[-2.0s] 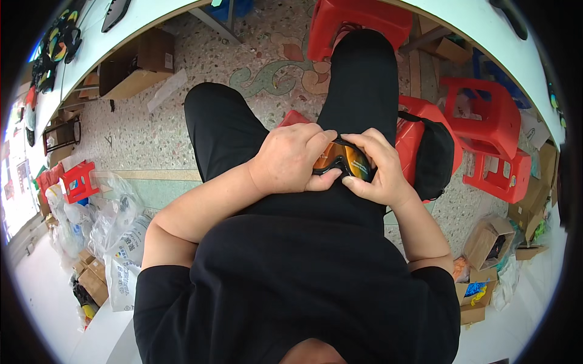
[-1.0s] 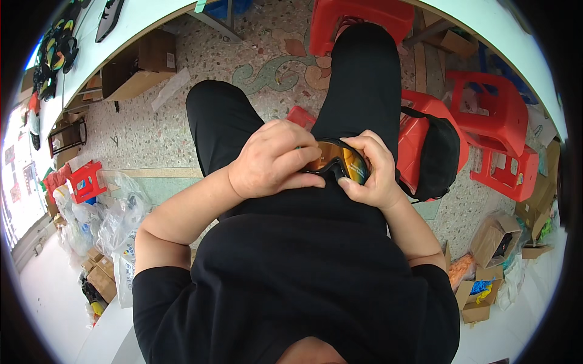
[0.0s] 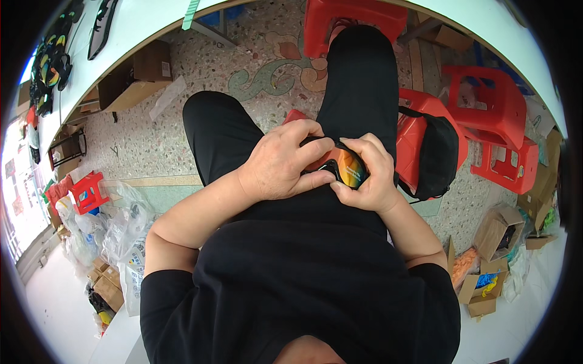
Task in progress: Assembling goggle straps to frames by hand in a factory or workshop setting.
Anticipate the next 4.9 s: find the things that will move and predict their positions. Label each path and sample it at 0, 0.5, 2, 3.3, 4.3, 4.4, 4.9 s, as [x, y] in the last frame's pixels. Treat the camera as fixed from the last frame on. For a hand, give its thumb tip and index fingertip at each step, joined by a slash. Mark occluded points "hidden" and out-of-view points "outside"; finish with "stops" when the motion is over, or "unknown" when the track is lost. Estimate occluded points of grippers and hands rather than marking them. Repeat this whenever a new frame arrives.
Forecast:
black goggles with mirrored lens: [333, 162] [336, 162] [337, 159] [319, 165] [324, 154] [328, 147] [340, 143]
left hand: [326, 179]/[331, 143] [327, 173]/[330, 145] [330, 164]/[331, 143] [305, 193]/[314, 138] [318, 166]/[317, 135] [321, 160]/[319, 130] [308, 147]/[308, 134]
right hand: [334, 180]/[346, 142] [336, 192]/[342, 149] [333, 183]/[340, 148] [337, 194]/[339, 144] [329, 165]/[338, 137] [332, 158]/[341, 130] [369, 157]/[368, 133]

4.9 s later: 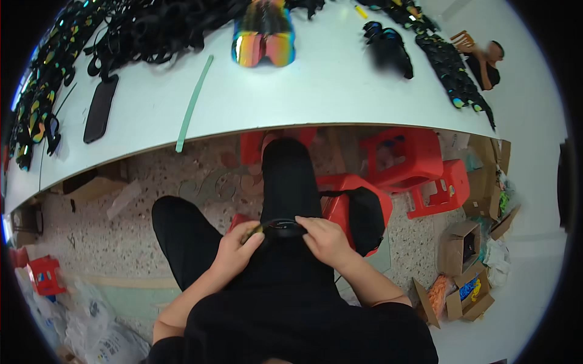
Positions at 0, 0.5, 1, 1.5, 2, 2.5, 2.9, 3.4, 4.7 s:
black goggles with mirrored lens: [281, 227] [401, 82] [387, 68] [395, 67] stops
left hand: [259, 236]/[257, 227] [249, 228]/[253, 223] [250, 222]/[253, 221] [252, 228]/[244, 232] [265, 228]/[260, 225] outside outside outside [284, 219]/[276, 215]
right hand: [306, 233]/[301, 216] [419, 95]/[420, 90] [399, 79]/[404, 77] [378, 66]/[380, 74] [307, 59]/[317, 69] [324, 59]/[330, 60] [327, 60]/[332, 61] stops

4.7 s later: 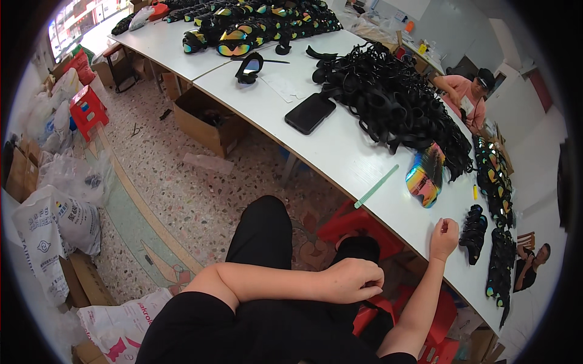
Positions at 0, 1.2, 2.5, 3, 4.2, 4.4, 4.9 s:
curled black goggle frame: [283, 46] [283, 46] [304, 48] [317, 61] hidden hidden hidden
black goggle frame: [320, 54] [320, 54] [318, 56] [332, 68] hidden hidden hidden
left hand: [376, 291]/[372, 286] [298, 69]/[298, 65] [301, 61]/[301, 59] [328, 70]/[321, 83] [352, 142]/[348, 135] [352, 142]/[347, 135] [375, 86]/[373, 53]
right hand: [442, 220]/[443, 223] [429, 220]/[436, 213] [421, 223]/[424, 218] [421, 221]/[421, 219] [418, 211]/[420, 211] stops

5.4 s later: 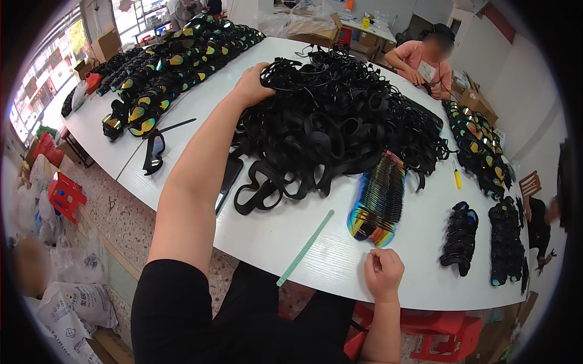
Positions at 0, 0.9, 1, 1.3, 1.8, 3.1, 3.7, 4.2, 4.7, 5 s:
left hand: [275, 96]/[265, 66] [326, 119]/[327, 93] [326, 118]/[325, 93] [335, 112]/[320, 86] [321, 126]/[309, 95] [291, 138]/[284, 125] [295, 171]/[297, 160] [326, 148]/[316, 142] [296, 147]/[296, 138] [252, 182]/[248, 175]

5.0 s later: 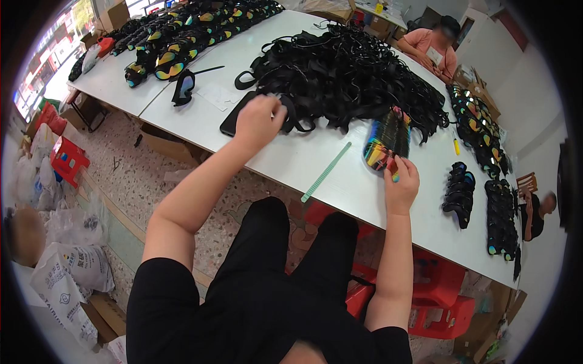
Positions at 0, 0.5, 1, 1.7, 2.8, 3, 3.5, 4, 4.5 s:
rainbow mirrored lens: [383, 161] [387, 159] [392, 167] [348, 270] [314, 277] [327, 274] [313, 254] [319, 254] [319, 254]
black goggle frame: hidden [269, 78] [326, 139] [308, 249] [303, 271] [299, 261] [303, 243] [310, 246] [310, 246]
left hand: [282, 112]/[278, 106] [277, 71]/[275, 78] [324, 145]/[322, 141] [285, 252]/[291, 248] [314, 257]/[309, 264] [305, 244]/[299, 249] [304, 225]/[306, 229] [309, 231]/[311, 233] [308, 234]/[312, 232]
right hand: [387, 170]/[396, 157] [393, 170]/[404, 159] [398, 182]/[407, 173] [370, 269]/[358, 249] [322, 286]/[316, 269] [330, 277]/[333, 260] [315, 266]/[327, 255] stops

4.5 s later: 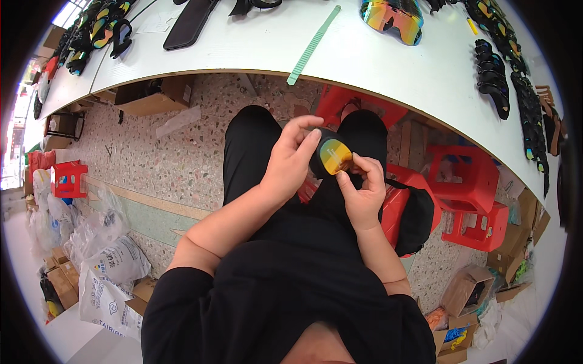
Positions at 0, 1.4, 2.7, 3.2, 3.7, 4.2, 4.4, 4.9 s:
rainbow mirrored lens: [337, 157] [319, 164] [310, 176] [328, 150] [319, 170] [321, 175] [330, 172] [308, 159]
black goggle frame: [323, 150] [306, 158] [299, 173] [312, 144] [307, 162] [319, 166] [328, 165] [311, 153]
left hand: [316, 133]/[321, 130] [315, 187]/[325, 147] [314, 201]/[317, 162] [326, 176]/[337, 130] [312, 202]/[325, 151] [308, 205]/[324, 150] [318, 203]/[335, 148] [295, 166]/[303, 133]
right hand: [339, 174]/[353, 156] [324, 177]/[333, 159] [319, 187]/[324, 170] [338, 165]/[345, 145] [326, 188]/[341, 160] [342, 178]/[338, 152] [354, 168]/[346, 157] [306, 187]/[318, 143]

